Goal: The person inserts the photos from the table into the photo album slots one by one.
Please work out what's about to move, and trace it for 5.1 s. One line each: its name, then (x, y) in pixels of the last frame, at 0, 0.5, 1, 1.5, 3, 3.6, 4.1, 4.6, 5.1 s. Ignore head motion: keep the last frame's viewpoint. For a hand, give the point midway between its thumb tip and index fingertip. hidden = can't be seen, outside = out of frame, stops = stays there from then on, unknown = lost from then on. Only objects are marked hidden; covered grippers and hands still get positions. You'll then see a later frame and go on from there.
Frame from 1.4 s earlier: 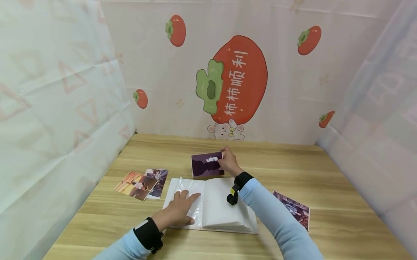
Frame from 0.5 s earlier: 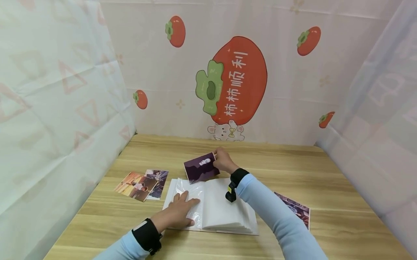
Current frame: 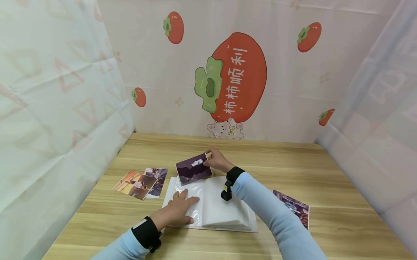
dark purple portrait photo: (194, 169) (199, 168) (196, 169) (193, 174) (189, 180) (189, 189) (189, 195) (189, 199) (189, 199)
right hand: (202, 159) (205, 156) (201, 157) (196, 161) (193, 169) (190, 176) (190, 180) (189, 183) (187, 178)

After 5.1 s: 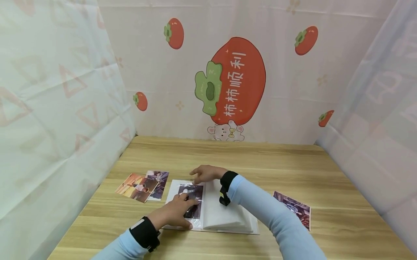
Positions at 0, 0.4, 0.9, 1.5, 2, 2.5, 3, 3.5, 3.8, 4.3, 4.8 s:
photo of person in blue outfit: (293, 209) (293, 209) (293, 209) (293, 209) (293, 209) (288, 208) (289, 208) (289, 208) (290, 209) (290, 208) (287, 201)
left hand: (193, 217) (192, 217) (192, 217) (192, 215) (192, 216) (192, 216) (192, 216) (193, 217) (193, 217) (194, 215) (209, 219)
right hand: (188, 180) (198, 180) (217, 185) (238, 200) (260, 201) (279, 206) (280, 206) (281, 203) (284, 198) (285, 194) (284, 188)

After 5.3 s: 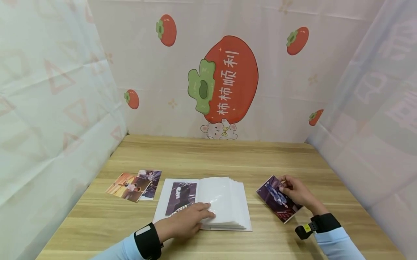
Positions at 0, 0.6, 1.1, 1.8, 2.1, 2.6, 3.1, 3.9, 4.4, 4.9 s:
photo of person in blue outfit: (280, 199) (264, 169) (251, 154) (243, 159) (241, 160) (232, 161) (232, 163) (227, 153) (223, 155) (220, 157)
right hand: (277, 186) (272, 164) (260, 153) (247, 155) (245, 158) (244, 162) (240, 167) (230, 163) (228, 164) (226, 165)

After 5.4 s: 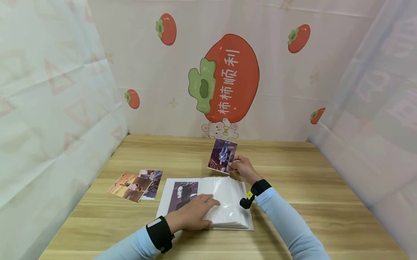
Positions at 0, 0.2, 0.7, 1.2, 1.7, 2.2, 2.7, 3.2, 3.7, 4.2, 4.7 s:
photo of person in blue outfit: (222, 156) (223, 156) (222, 154) (217, 158) (216, 160) (215, 162) (215, 165) (217, 175) (219, 187) (218, 189) (217, 185)
left hand: (213, 216) (214, 214) (202, 177) (196, 167) (198, 171) (198, 172) (195, 171) (197, 169) (203, 173) (202, 175) (201, 169)
right hand: (228, 164) (228, 163) (228, 162) (225, 165) (223, 168) (222, 170) (228, 161) (227, 154) (219, 174) (218, 180) (219, 176)

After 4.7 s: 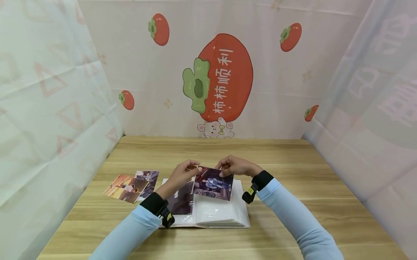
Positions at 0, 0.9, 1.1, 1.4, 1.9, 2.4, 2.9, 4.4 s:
photo of person in blue outfit: (213, 183) (225, 155) (225, 157) (225, 159) (227, 152) (219, 155) (214, 159) (216, 166)
left hand: (197, 168) (209, 199) (212, 207) (212, 208) stops
right hand: (215, 175) (230, 160) (231, 163) (231, 164) (232, 158) (224, 162) (219, 165) (224, 161)

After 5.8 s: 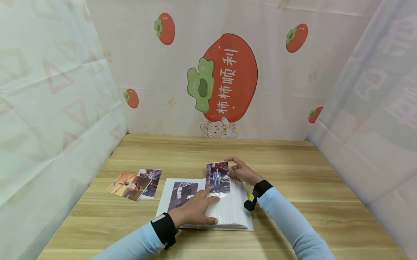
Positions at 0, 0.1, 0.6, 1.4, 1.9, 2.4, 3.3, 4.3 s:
photo of person in blue outfit: (218, 177) (218, 178) (217, 183) (216, 192) stops
right hand: (225, 168) (225, 169) (222, 170) (224, 177) (223, 180) (228, 178) (238, 203) (239, 203)

